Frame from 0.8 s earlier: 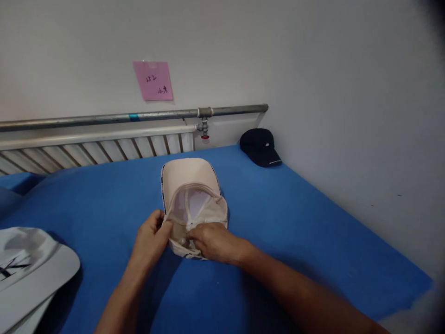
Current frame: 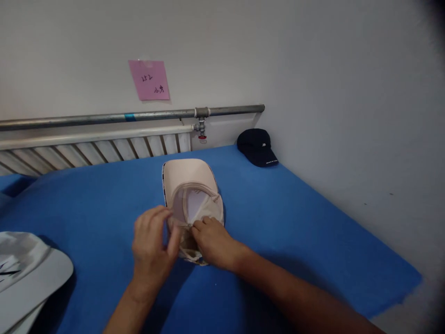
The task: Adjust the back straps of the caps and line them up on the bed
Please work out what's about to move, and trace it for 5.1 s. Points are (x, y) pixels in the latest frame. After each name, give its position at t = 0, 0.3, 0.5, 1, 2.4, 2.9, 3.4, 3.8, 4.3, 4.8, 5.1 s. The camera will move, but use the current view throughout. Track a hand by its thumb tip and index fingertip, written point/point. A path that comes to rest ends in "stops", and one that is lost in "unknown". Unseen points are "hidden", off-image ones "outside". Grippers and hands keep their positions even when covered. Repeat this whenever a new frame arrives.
beige baseball cap: (191, 204) (189, 201) (177, 205) (183, 209) (188, 209) (172, 212) (166, 219) (166, 216) (163, 231) (159, 252) (181, 253)
left hand: (177, 221)/(175, 213) (214, 240)/(215, 225) (192, 231)/(199, 223) (197, 238)/(204, 229) (195, 241)/(202, 228) (200, 244)/(202, 255) (198, 265)/(209, 257) (194, 251)/(203, 247) unknown
right hand: (197, 241)/(193, 237) (191, 247)/(183, 242) (193, 251)/(189, 237) (203, 228)/(200, 229) (215, 248)/(213, 253) (209, 267)/(206, 276) (210, 235)/(204, 240) (220, 214)/(216, 210) (216, 219)/(208, 197) (209, 222)/(202, 217) (215, 207)/(211, 216)

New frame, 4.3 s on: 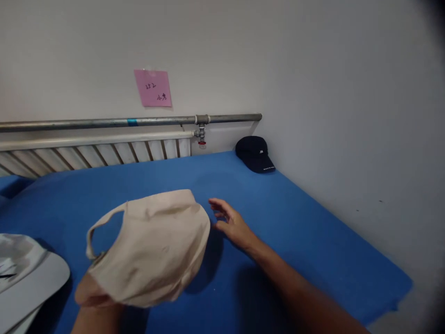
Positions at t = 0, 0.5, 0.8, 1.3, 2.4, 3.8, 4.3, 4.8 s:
beige baseball cap: (164, 235) (160, 255) (181, 257) (190, 244) (195, 253) (202, 245) (186, 232) (186, 231)
right hand: (215, 223)/(208, 201) (208, 226)/(201, 221) (214, 212)/(211, 220) (222, 202)/(218, 204) (229, 202)/(221, 199) (226, 196)/(222, 199) (212, 205)/(207, 209) (210, 212)/(208, 215)

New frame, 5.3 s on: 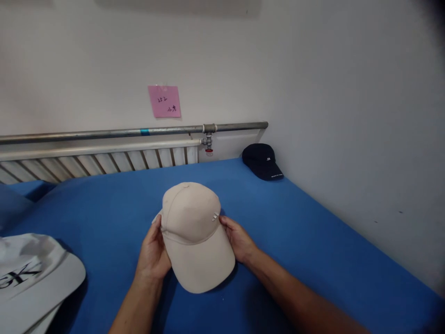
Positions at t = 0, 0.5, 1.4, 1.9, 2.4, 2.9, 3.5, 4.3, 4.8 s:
beige baseball cap: (195, 235) (186, 229) (178, 225) (177, 223) (181, 220) (175, 220) (176, 221) (172, 206) (180, 228)
left hand: (164, 218)/(169, 213) (155, 217)/(160, 214) (141, 219)/(145, 214) (142, 217)/(145, 212) (150, 216)/(153, 209) (152, 214)/(160, 206) (150, 214)/(152, 205) (145, 215)/(153, 204) (136, 214)/(148, 207)
right hand: (218, 218)/(216, 222) (216, 219)/(212, 211) (211, 224)/(209, 230) (208, 228)/(201, 232) (211, 225)/(204, 226) (206, 230)/(199, 236) (207, 229)/(200, 234) (215, 235)/(213, 237) (233, 222)/(217, 219)

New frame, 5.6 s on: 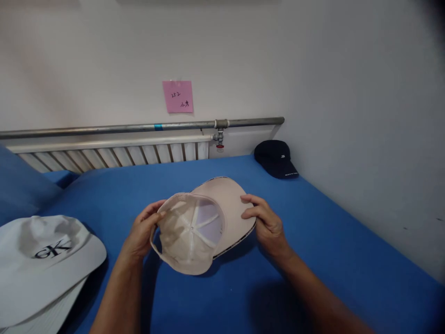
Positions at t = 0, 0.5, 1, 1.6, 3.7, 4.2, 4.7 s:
beige baseball cap: (202, 226) (209, 237) (207, 238) (208, 238) (156, 242) (159, 254) (186, 218)
left hand: (169, 211)/(166, 203) (177, 221)/(175, 217) (163, 225)/(166, 220) (166, 224)/(168, 215) unknown
right hand: (253, 213)/(243, 218) (254, 216)/(254, 227) (249, 214)/(250, 225) (250, 216)/(247, 225) (211, 257)/(200, 255) (217, 256)/(205, 258) (228, 225)/(222, 228)

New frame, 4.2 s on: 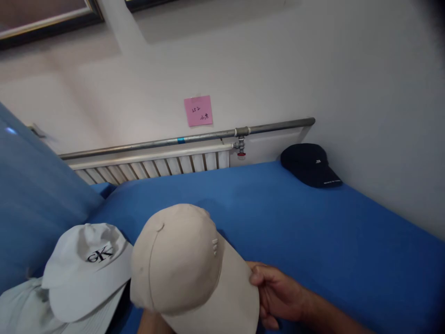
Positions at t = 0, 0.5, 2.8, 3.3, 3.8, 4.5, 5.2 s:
beige baseball cap: (191, 272) (213, 234) (273, 171) stops
right hand: (250, 279)/(237, 280) (260, 244)/(253, 246) (286, 183)/(289, 185) (292, 189)/(295, 188) (297, 201)/(299, 199) (248, 233)/(245, 230) (251, 234)/(247, 232)

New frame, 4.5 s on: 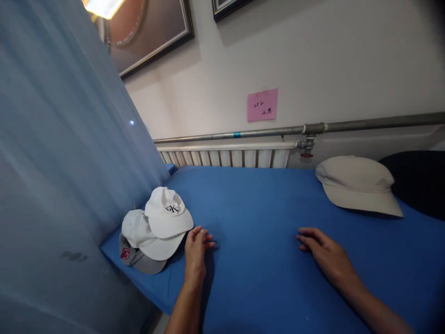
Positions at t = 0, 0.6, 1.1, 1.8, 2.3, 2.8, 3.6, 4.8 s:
white cap with black CK logo: (168, 212) (168, 212) (228, 186) (285, 241) (287, 240) (287, 236) (285, 237) (293, 248)
left hand: (205, 227)/(203, 226) (163, 230)/(155, 231) (227, 214)/(222, 208) (254, 211)/(255, 203) (274, 235)/(276, 233) (267, 228)/(268, 231) (267, 226)/(262, 227) (269, 239)/(264, 239)
right hand: (300, 234)/(297, 231) (303, 237)/(298, 234) (306, 237)/(303, 230) (312, 243)/(316, 242) (324, 243)/(313, 230) (283, 294)/(282, 296) (302, 225)/(294, 236) (288, 238)/(286, 245)

